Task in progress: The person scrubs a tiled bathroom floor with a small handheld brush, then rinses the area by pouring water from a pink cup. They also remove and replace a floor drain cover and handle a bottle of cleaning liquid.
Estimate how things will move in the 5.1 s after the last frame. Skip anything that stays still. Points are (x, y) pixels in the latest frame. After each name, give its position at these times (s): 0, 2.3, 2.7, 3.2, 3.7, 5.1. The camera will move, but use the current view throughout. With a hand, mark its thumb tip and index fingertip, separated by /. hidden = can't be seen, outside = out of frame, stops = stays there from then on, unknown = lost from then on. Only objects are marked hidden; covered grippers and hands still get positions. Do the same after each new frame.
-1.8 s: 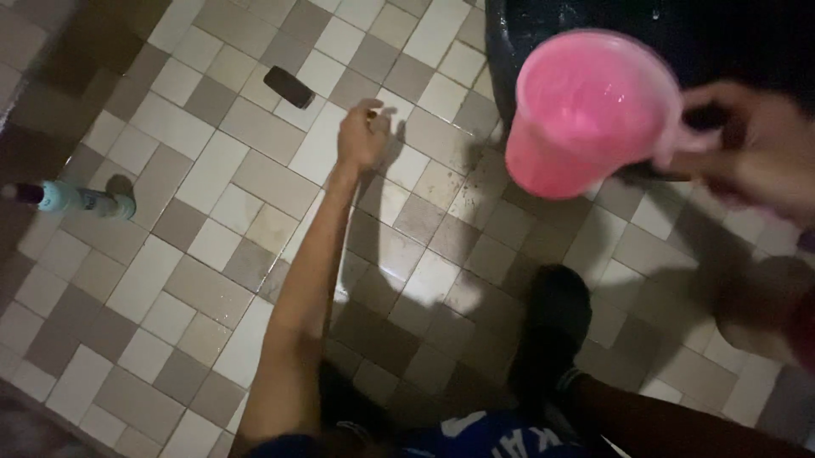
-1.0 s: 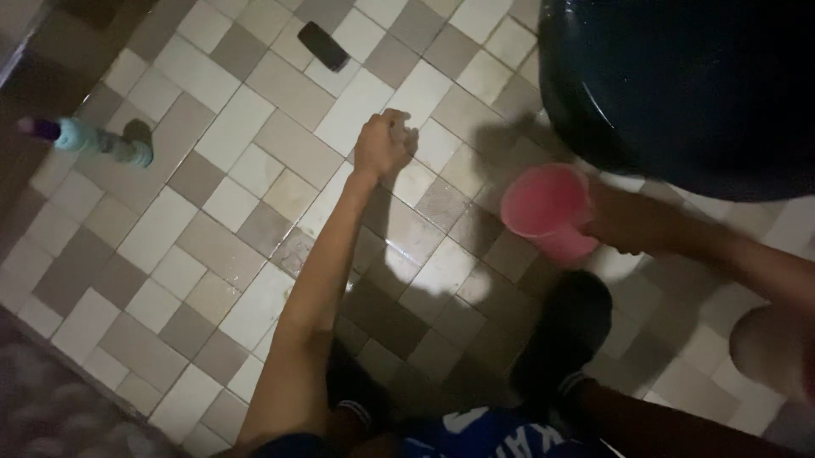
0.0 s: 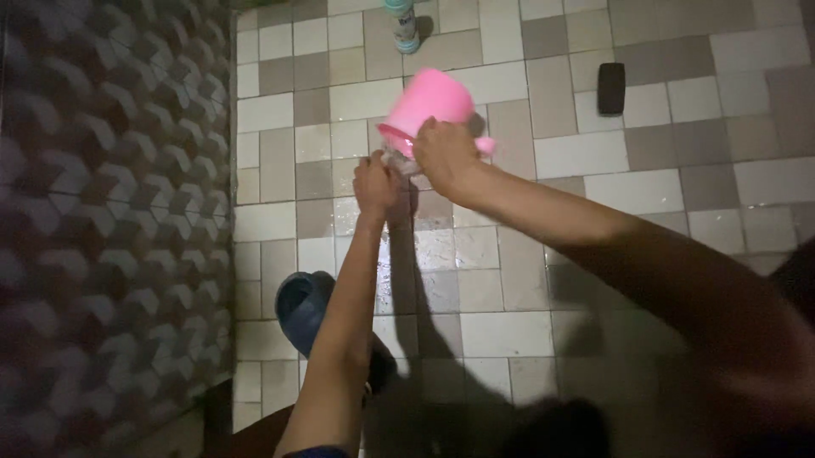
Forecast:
pink plastic water dipper: (429, 108) hidden outside (727, 186) (636, 211) outside
left hand: (396, 167)/(383, 155) (441, 125)/(440, 102) (471, 124)/(468, 101) (424, 113)/(421, 92) (398, 149)/(390, 125) (415, 160)/(413, 140)

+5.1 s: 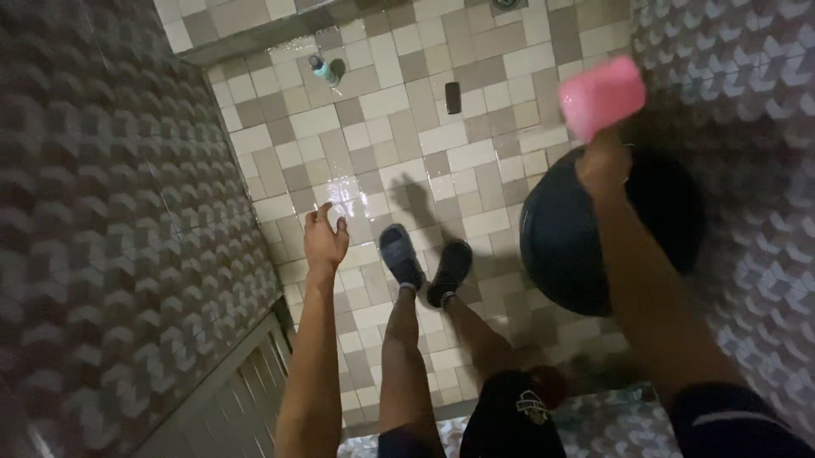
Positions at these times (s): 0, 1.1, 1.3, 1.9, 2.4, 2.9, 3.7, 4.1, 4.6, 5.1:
pink plastic water dipper: (601, 97) (595, 252) (575, 222) (699, 216) (734, 176) (719, 158) (757, 69) (750, 71) (791, 10) outside
left hand: (342, 220)/(331, 205) (352, 216)/(344, 200) (351, 214)/(343, 198) (482, 199)/(475, 178) (592, 157)/(585, 137) (590, 132)/(582, 109) (558, 127)/(545, 110) (544, 125)/(530, 107) (528, 138)/(514, 120) (532, 140)/(516, 124)
right hand: (588, 143)/(602, 137) (573, 262)/(580, 272) (570, 236)/(573, 240) (691, 250)/(680, 278) (722, 219)/(702, 237) (733, 150)/(728, 163) (769, 77)/(763, 90) (761, 75)/(770, 85) (727, 47)/(763, 34) (786, 13)/outside

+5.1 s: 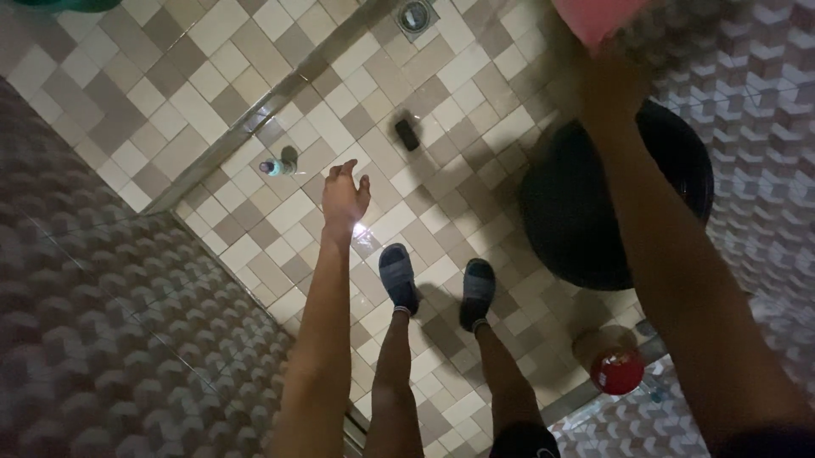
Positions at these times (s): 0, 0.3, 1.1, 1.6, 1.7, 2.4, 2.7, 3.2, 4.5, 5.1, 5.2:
pink plastic water dipper: (596, 15) (655, 98) (607, 209) (631, 194) (624, 162) (601, 121) (574, 124) (570, 121) (506, 142) (503, 123) (515, 110)
left hand: (364, 177)/(355, 161) (363, 182)/(352, 166) (339, 177)/(327, 163) (348, 181)/(336, 168) (345, 182)/(333, 169) (324, 184)/(311, 174) (328, 185)/(317, 174) (338, 174)/(329, 165) (352, 172)/(341, 161) (352, 189)/(342, 179) (352, 188)/(342, 178)
right hand: (595, 57)/(600, 43) (618, 155)/(626, 152) (588, 227)/(598, 236) (604, 203)/(612, 209) (601, 180)/(609, 188) (611, 152)/(626, 165) (584, 137)/(602, 164) (575, 136)/(592, 155) (521, 176)/(521, 160) (517, 162)/(520, 152) (516, 151)/(519, 140)

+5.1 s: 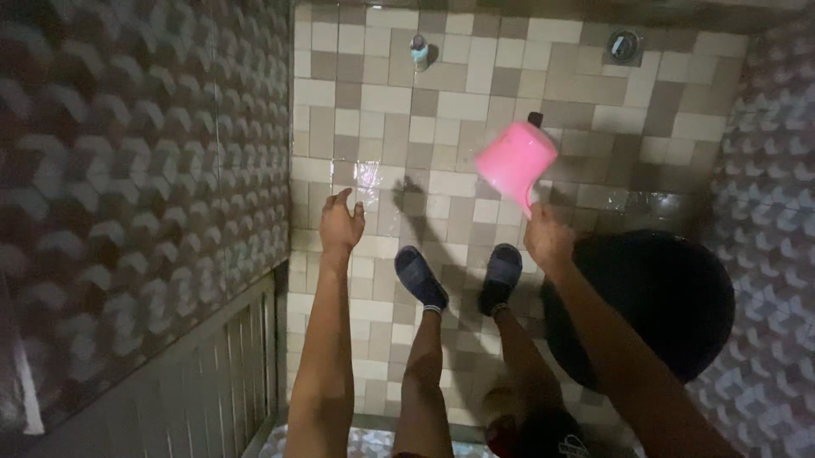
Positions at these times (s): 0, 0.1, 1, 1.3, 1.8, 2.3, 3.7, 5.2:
pink plastic water dipper: (516, 158) (531, 149) (670, 264) (615, 290) (599, 305) (599, 305) (599, 305) hidden
round slotted metal drain cover: hidden hidden hidden hidden outside outside outside (509, 31)
left hand: (359, 204)/(350, 190) (359, 204)/(350, 189) (348, 193)/(341, 177) (348, 190)/(342, 172) (356, 198)/(350, 181) (368, 162)/(361, 147) (405, 46)/(401, 34) (411, 33)/(409, 20)
right hand: (530, 222)/(535, 213) (532, 212)/(537, 200) (683, 269)/(678, 257) (629, 257)/(635, 263) (611, 179)/(611, 181) (616, 159)/(624, 175) (581, 60)/(584, 72) (509, 39)/(539, 9)

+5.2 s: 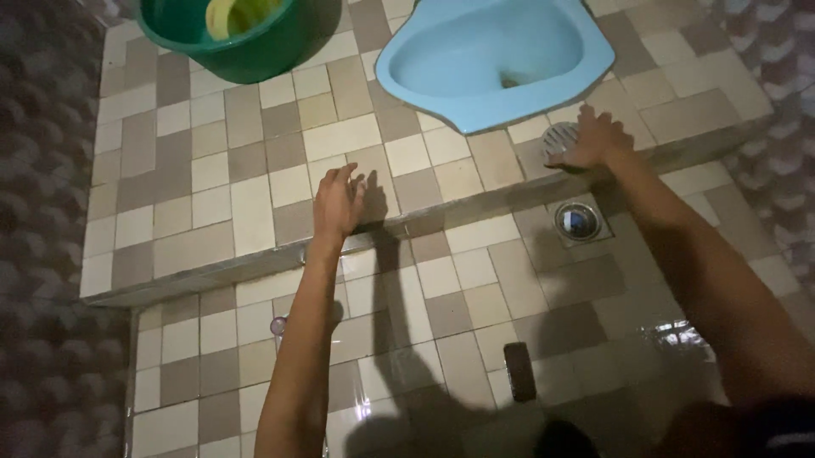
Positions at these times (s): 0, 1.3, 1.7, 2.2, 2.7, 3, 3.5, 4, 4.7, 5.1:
round slotted metal drain cover: (562, 141) (585, 158) (612, 216) (623, 218) (565, 241) stops
light blue cleaner bottle: (290, 326) (290, 326) (290, 326) (290, 326) (290, 326) (290, 326) (290, 326) (288, 298) (361, 275) (370, 276)
purple bottle cap: (279, 326) (279, 326) (279, 326) (279, 326) (279, 326) (279, 326) (279, 326) (270, 288) (350, 247) (370, 245)
left hand: (362, 183)/(357, 165) (327, 194)/(319, 178) (322, 200)/(318, 179) (312, 208)/(306, 189) (289, 214)/(278, 198) (281, 219)/(270, 205) (276, 286)/(254, 256) (320, 300)/(305, 280) (393, 264)/(380, 240) (405, 265)/(389, 242)
right hand: (546, 161)/(585, 106) (565, 185)/(583, 142) (588, 203)/(619, 194) (593, 217)/(633, 199) (516, 172)/(528, 159) (420, 172)/(431, 162) (414, 228)/(422, 223) (426, 229)/(432, 219) (366, 241)/(386, 219) (383, 233)/(403, 224)

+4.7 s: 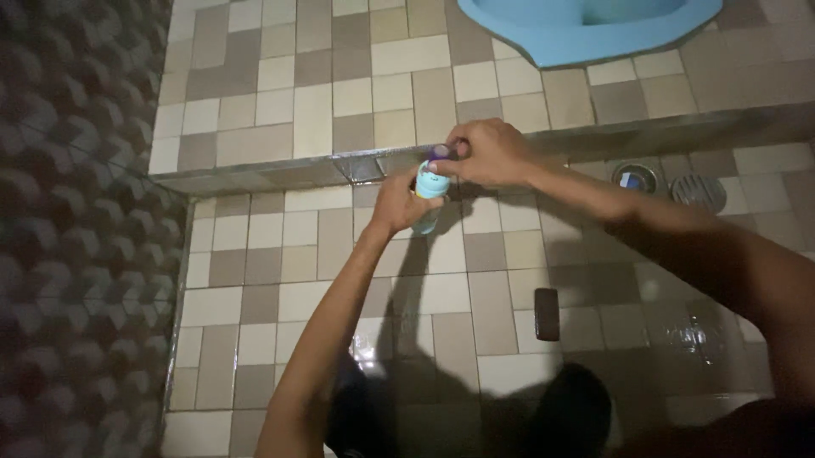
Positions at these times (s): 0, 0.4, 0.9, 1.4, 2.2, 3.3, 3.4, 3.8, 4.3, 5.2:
light blue cleaner bottle: (429, 197) (439, 197) (445, 201) (449, 199) (452, 203) (286, 176) (242, 168) (267, 103) (263, 133) (447, 147)
purple bottle cap: (441, 155) (458, 158) (462, 158) (468, 150) (479, 161) (499, 140) (500, 144) (506, 141) (559, 111) (710, 42)
left hand: (443, 203)/(432, 176) (457, 204)/(442, 180) (461, 204)/(451, 182) (466, 203)/(461, 180) (470, 208)/(465, 184) (313, 177)/(289, 159) (259, 175)/(240, 165) (305, 114)/(273, 101) (288, 133)/(256, 122) (474, 148)/(442, 131)
right hand: (430, 169)/(450, 151) (446, 164)/(466, 159) (444, 178)/(452, 154) (457, 166)/(458, 143) (481, 168)/(467, 155) (512, 147)/(505, 127) (515, 150)/(506, 132) (541, 143)/(519, 129) (575, 117)/(562, 100) (690, 52)/(712, 22)

